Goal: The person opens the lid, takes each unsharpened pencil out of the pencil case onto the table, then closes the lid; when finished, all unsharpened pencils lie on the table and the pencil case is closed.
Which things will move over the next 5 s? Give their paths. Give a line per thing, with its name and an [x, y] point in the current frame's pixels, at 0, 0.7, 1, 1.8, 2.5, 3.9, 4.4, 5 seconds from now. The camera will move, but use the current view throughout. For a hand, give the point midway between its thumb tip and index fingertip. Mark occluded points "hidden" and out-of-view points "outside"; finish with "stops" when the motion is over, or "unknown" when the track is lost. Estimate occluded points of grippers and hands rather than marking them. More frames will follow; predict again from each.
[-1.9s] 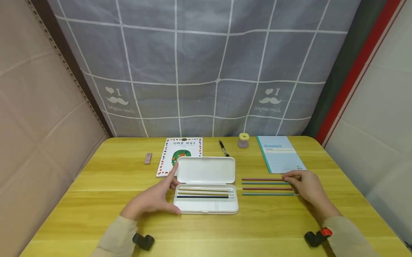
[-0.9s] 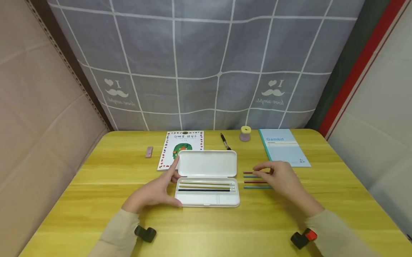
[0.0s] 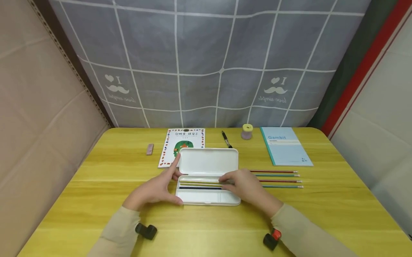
yellow pencil: [207, 182] [208, 184] [208, 180] [234, 183] [261, 183] [275, 193] stops
right hand: [220, 186] [219, 187] [222, 184] [250, 185] [276, 187] [290, 195] [290, 195] [282, 185]

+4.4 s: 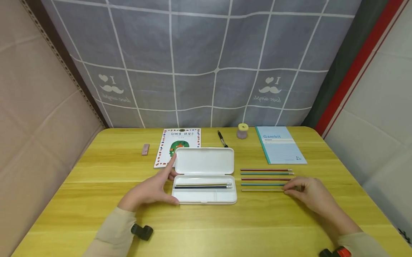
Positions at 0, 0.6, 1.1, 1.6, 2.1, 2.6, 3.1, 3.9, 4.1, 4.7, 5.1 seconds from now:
yellow pencil: [203, 185] [203, 185] [203, 185] [203, 185] [203, 185] [203, 185] [204, 184] [205, 182] [209, 181] [227, 184] [249, 185]
right hand: [285, 193] [277, 183] [254, 177] [230, 181] [222, 185] [220, 186] [220, 187] [221, 184] [225, 183] [245, 183] [267, 183]

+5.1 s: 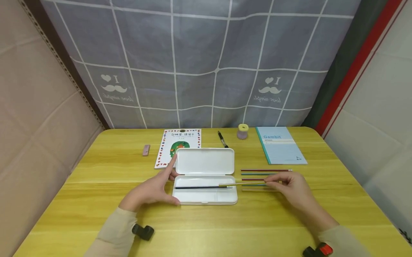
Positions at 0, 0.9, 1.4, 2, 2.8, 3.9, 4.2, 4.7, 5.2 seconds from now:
yellow pencil: [249, 184] [273, 193] [273, 196] stops
right hand: [267, 183] [291, 193] [290, 197] [290, 199] [274, 183] [223, 186] [220, 187] stops

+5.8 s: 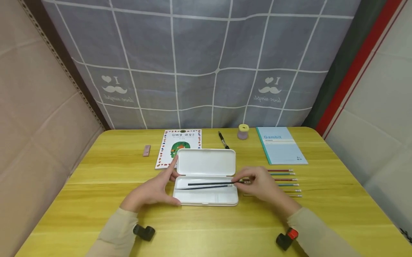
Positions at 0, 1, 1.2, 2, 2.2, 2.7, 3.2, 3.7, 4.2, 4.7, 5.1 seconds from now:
black pencil: [217, 183] [273, 192] [274, 195] [274, 200] stops
right hand: [233, 185] [291, 196] [292, 198] [291, 203] [291, 203] [288, 198] [257, 179] [225, 186] [221, 187] [220, 187] [227, 186]

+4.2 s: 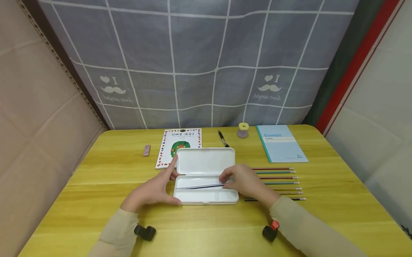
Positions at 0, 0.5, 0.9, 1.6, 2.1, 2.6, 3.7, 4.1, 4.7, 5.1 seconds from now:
dark blue pencil: [205, 186] [205, 185] [210, 185] [242, 194] [267, 198] [276, 203] stops
right hand: [221, 186] [220, 187] [227, 185] [261, 193] [287, 197] [295, 203] [295, 209] [288, 191] [245, 165] [230, 161]

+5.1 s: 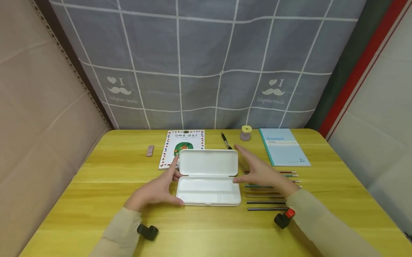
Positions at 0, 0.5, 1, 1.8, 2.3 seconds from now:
white hinged pencil case: [209, 178] [209, 179] [208, 187] stops
right hand: [234, 163] [233, 165] [234, 185] [235, 207] [235, 207]

